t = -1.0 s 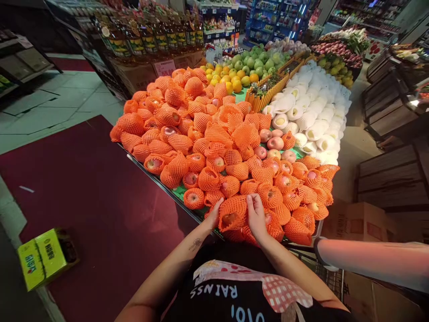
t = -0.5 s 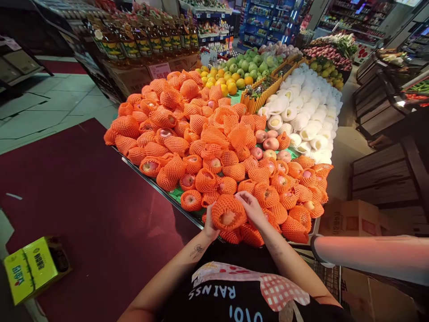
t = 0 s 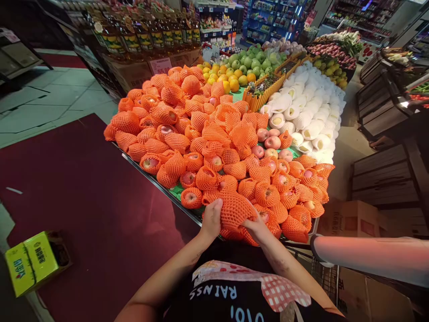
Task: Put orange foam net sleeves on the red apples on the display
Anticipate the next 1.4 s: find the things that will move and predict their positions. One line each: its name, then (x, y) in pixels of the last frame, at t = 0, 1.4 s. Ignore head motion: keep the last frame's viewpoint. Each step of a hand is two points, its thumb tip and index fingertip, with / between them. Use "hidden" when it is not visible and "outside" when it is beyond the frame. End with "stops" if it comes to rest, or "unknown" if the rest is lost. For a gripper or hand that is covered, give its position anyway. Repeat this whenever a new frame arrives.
red apple: (234, 209) (240, 223)
orange foam net sleeve: (235, 208) (240, 220)
left hand: (221, 200)/(224, 210) (246, 241)/(239, 207)
right hand: (236, 222)/(237, 199) (239, 232)/(241, 199)

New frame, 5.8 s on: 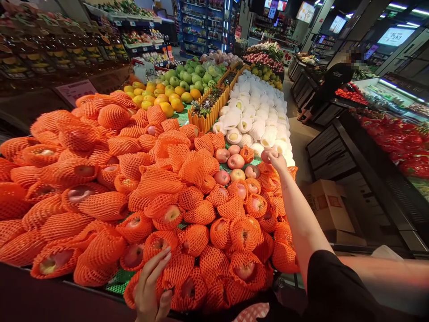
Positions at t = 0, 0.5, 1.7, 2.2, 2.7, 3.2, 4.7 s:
red apple: (268, 156) (276, 162) (202, 284) (198, 304) (198, 304) (198, 304) outside
orange foam net sleeve: (162, 203) (162, 203) (187, 251) (235, 293) outside outside (230, 319)
left hand: (168, 288)/(167, 257) (186, 237)/(185, 223) (163, 286)/(158, 266) outside/(232, 308) outside outside outside
right hand: (266, 154)/(271, 157) (277, 157)/(278, 157) (202, 302)/(198, 263) (245, 289)/(242, 279) outside outside/(224, 314) (236, 290)/(225, 290)

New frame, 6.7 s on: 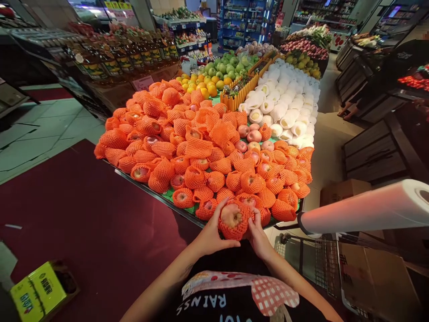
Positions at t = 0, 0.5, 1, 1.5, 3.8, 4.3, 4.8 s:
red apple: (232, 217) (226, 229) (232, 221) (245, 222) (275, 133) stops
orange foam net sleeve: (234, 220) (225, 231) (233, 222) (246, 222) (275, 133) stops
red apple: (268, 146) (268, 146) (268, 146) (268, 146) (268, 146) (257, 154) (238, 168)
orange foam net sleeve: (198, 148) (198, 148) (198, 148) (198, 148) (198, 148) (198, 148) (205, 171)
left hand: (240, 243)/(228, 200) (236, 249)/(221, 211) (241, 238)/(228, 202) (232, 216)/(232, 218) (190, 178)/(204, 182) (193, 179)/(204, 180) unknown

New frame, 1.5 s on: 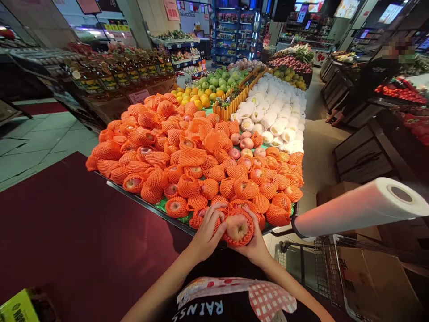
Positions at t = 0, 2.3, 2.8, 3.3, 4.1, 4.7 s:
red apple: (237, 227) (266, 140) stops
orange foam net sleeve: (237, 227) (266, 140) stops
red apple: (260, 153) (260, 153) (249, 161) (230, 174) (211, 204) (211, 204)
orange foam net sleeve: (192, 157) (192, 157) (192, 157) (198, 179) (216, 239) (221, 233)
left hand: (224, 222)/(224, 225) (183, 186)/(197, 189) (185, 187)/(196, 188) unknown
right hand: (228, 246)/(242, 209) (262, 141)/(270, 136) unknown

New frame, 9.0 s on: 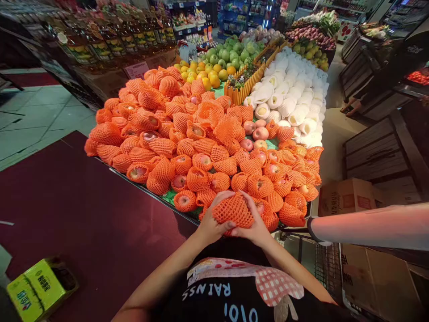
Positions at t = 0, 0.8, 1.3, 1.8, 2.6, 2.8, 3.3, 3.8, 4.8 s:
red apple: (233, 212) (269, 154) (281, 135) (280, 133) (286, 134) stops
orange foam net sleeve: (233, 212) (269, 154) (281, 135) (280, 133) (286, 134) stops
red apple: (247, 145) (247, 145) (247, 145) (247, 145) (248, 140) (262, 134) (239, 190) (229, 206) (235, 223)
orange foam net sleeve: (229, 131) (229, 131) (229, 131) (229, 131) (229, 131) (229, 131) (224, 131) (188, 186) (239, 287)
left hand: (236, 225)/(235, 196) (200, 202)/(214, 193) (195, 198)/(205, 189) (195, 193)/(205, 186) (186, 173)/(195, 171) (209, 150)/(213, 148) (216, 133)/(217, 134) (174, 192)/(165, 189) (225, 275)/(224, 268)

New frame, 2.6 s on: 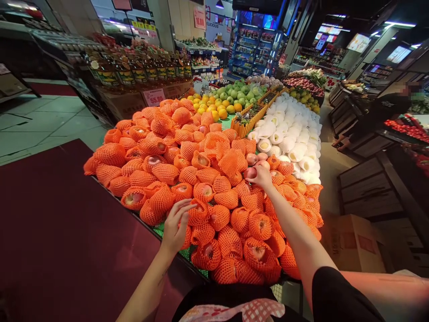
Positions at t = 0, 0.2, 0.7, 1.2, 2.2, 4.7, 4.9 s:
red apple: (251, 174) (266, 173) (241, 235) (227, 247) (237, 282) (212, 249) (208, 240)
orange foam net sleeve: (233, 163) (233, 163) (228, 164) (186, 222) outside (219, 250) (216, 244)
left hand: (187, 211)/(196, 206) (213, 185)/(217, 182) (222, 168)/(222, 168) (171, 233)/(161, 226) outside (217, 224)/(223, 241) (212, 217)/(222, 224)
right hand: (248, 179)/(253, 171) (265, 173)/(268, 169) (233, 250)/(239, 222) (234, 261)/(221, 238) outside (228, 252)/(227, 245) (228, 237)/(230, 233)

